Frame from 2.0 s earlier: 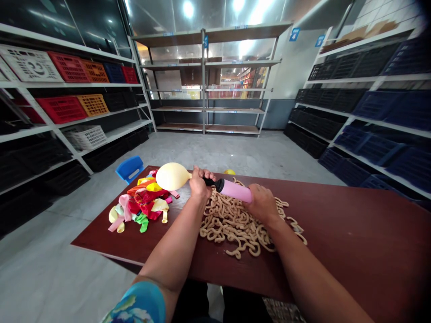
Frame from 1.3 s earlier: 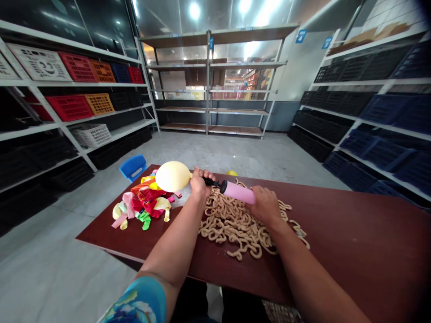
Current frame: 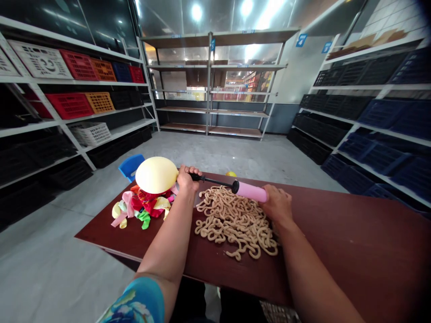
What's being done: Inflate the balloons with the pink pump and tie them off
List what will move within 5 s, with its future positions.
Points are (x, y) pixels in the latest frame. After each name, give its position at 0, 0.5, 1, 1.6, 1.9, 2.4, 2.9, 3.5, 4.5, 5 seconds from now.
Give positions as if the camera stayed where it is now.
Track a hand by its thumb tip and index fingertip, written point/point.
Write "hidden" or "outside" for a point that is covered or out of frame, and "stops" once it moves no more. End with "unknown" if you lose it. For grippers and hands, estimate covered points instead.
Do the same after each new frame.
pink hand pump: (246, 190) (235, 192) (247, 192) (244, 191) (247, 191) (237, 191) (241, 193) (244, 188) (246, 189) (241, 191)
pale yellow balloon: (157, 175) (175, 175) (158, 175) (165, 172) (157, 175) (172, 171) (168, 171) (154, 159) (156, 156) (172, 161)
left hand: (186, 164)/(188, 172) (203, 168)/(204, 177) (186, 166)/(188, 173) (195, 165)/(197, 174) (188, 165)/(190, 173) (202, 167)/(204, 175) (201, 166)/(203, 172) (190, 158)/(190, 164) (193, 157)/(193, 163) (207, 163)/(207, 169)
right hand: (262, 197)/(263, 191) (249, 201)/(251, 195) (265, 197)/(265, 193) (260, 197)/(260, 191) (264, 197)/(265, 192) (252, 200)/(254, 195) (258, 200)/(257, 194) (260, 198)/(259, 191) (259, 198)/(260, 192) (253, 200)/(255, 195)

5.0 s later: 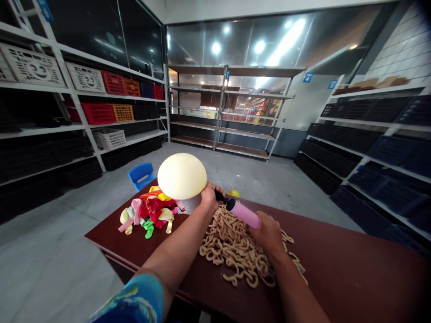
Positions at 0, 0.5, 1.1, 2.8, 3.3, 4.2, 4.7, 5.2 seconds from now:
pink hand pump: (242, 213) (244, 214) (244, 220) hidden (272, 251) stops
pale yellow balloon: (182, 176) (177, 177) (183, 189) hidden (296, 213) (197, 161) (207, 176) (225, 179)
short piece of tan rope: hidden hidden hidden hidden hidden hidden (233, 210) (225, 205)
left hand: (213, 181)/(212, 187) (210, 181)/(209, 185) (217, 190)/(217, 199) unknown
right hand: (254, 223)/(256, 218) (256, 223)/(258, 218) (241, 224)/(247, 205) unknown

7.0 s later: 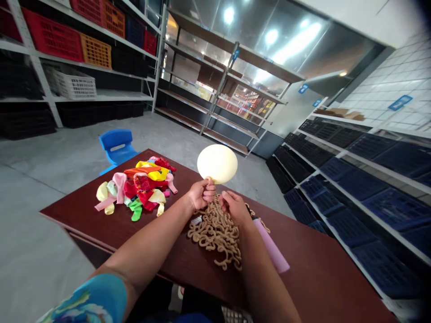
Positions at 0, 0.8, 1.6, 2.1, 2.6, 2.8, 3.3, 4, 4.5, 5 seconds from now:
pale yellow balloon: (218, 163) (240, 173) (230, 178) (226, 177) (228, 173) (229, 172) (228, 173) (226, 174) (219, 180) (218, 167)
short piece of tan rope: (218, 195) (219, 195) (218, 193) (222, 196) (223, 195) (222, 194) (222, 195) (228, 200) (232, 203) (225, 192)
left hand: (215, 183)/(208, 185) (220, 188)/(216, 193) (217, 188)/(216, 196) (222, 194)/(220, 200) (224, 193)/(223, 199) (220, 191)/(221, 196) (222, 192)/(222, 198) (226, 198)/(221, 205) (229, 209)/(225, 215) (225, 195)/(221, 195)
right hand: (223, 192)/(221, 199) (223, 194)/(220, 197) (224, 198)/(217, 195) (224, 197)/(224, 199) (226, 195)/(226, 197) (225, 196)/(223, 198) (225, 197)/(224, 194) (233, 195)/(232, 196) (238, 195)/(236, 196) (236, 192)/(236, 191)

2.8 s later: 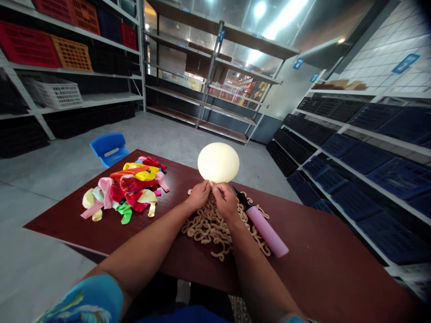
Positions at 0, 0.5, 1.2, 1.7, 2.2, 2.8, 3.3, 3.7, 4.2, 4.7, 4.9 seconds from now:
pink hand pump: (265, 228) (265, 228) (265, 228) (265, 228) (265, 228) (265, 228) (265, 228) (265, 228) (265, 228) (255, 218) (258, 217)
pale yellow balloon: (218, 162) (218, 164) (215, 165) (209, 173) (207, 159) (210, 162) hidden hidden hidden hidden hidden
light pink balloon: (162, 180) (162, 180) (162, 180) (162, 180) (162, 180) (162, 180) (160, 178) (174, 176) (190, 174) (187, 178) (189, 178)
short piece of tan rope: (213, 187) (213, 188) (220, 191) (225, 194) (217, 184) (219, 165) hidden hidden hidden hidden hidden
left hand: (212, 183)/(214, 189) (214, 184)/(215, 190) (218, 189)/(213, 198) (222, 200)/(218, 207) (216, 187)/(213, 187) (211, 186)/(210, 188) unknown
right hand: (215, 188)/(214, 190) (216, 189)/(215, 186) (225, 186)/(224, 187) (230, 185)/(229, 187) (226, 182)/(227, 182) (215, 165)/(217, 162) (165, 189)/(165, 190) (183, 173)/(181, 174) (197, 175)/(196, 176) (240, 198)/(240, 193) (252, 218)/(259, 210)

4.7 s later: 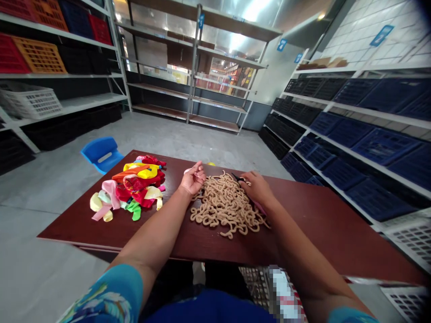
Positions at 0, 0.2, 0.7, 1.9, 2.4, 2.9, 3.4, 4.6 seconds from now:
pink hand pump: (256, 199) (259, 199) (244, 204) (235, 195) (240, 188) (250, 194) (223, 181) (233, 176)
light pink balloon: (189, 170) (190, 171) (194, 173) (197, 178) (203, 169) (190, 157) (179, 153) (169, 156)
left hand: (200, 168)/(201, 163) (202, 168)/(202, 163) (205, 171)/(206, 165) (212, 171)/(210, 168) (211, 154)/(215, 169) (209, 150)/(209, 161) (193, 152)/(201, 158) (189, 155)/(193, 163)
right hand: (240, 183)/(240, 179) (253, 199)/(259, 192) (249, 216)/(249, 198) (238, 208)/(239, 190) (240, 203)/(243, 188) (258, 212)/(258, 197) (232, 194)/(234, 181) (244, 182)/(244, 175)

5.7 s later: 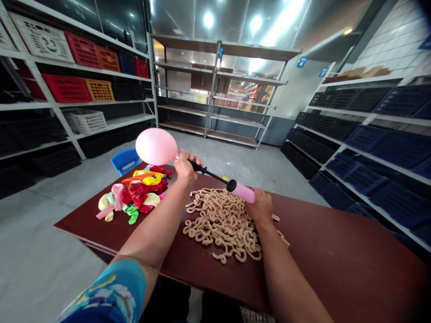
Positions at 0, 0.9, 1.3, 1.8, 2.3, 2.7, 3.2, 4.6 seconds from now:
pink hand pump: (240, 190) (242, 191) (230, 189) (244, 190) (229, 188) (241, 190) (232, 189) (233, 191)
light pink balloon: (156, 146) (158, 157) (174, 161) (157, 157) (163, 156) (157, 160) (157, 154) (158, 157)
left hand: (183, 145)/(188, 158) (184, 159)/(186, 167) (199, 163)/(202, 173) (183, 157)/(187, 166) (190, 160)/(192, 168) (185, 160)/(187, 168) (187, 158)/(190, 167) (192, 161)/(195, 170)
right hand: (249, 197)/(251, 192) (254, 196)/(255, 191) (239, 195)/(243, 190) (255, 195)/(257, 191) (241, 196)/(244, 188) (253, 194)/(256, 189) (243, 198)/(247, 190) (245, 199)/(247, 192)

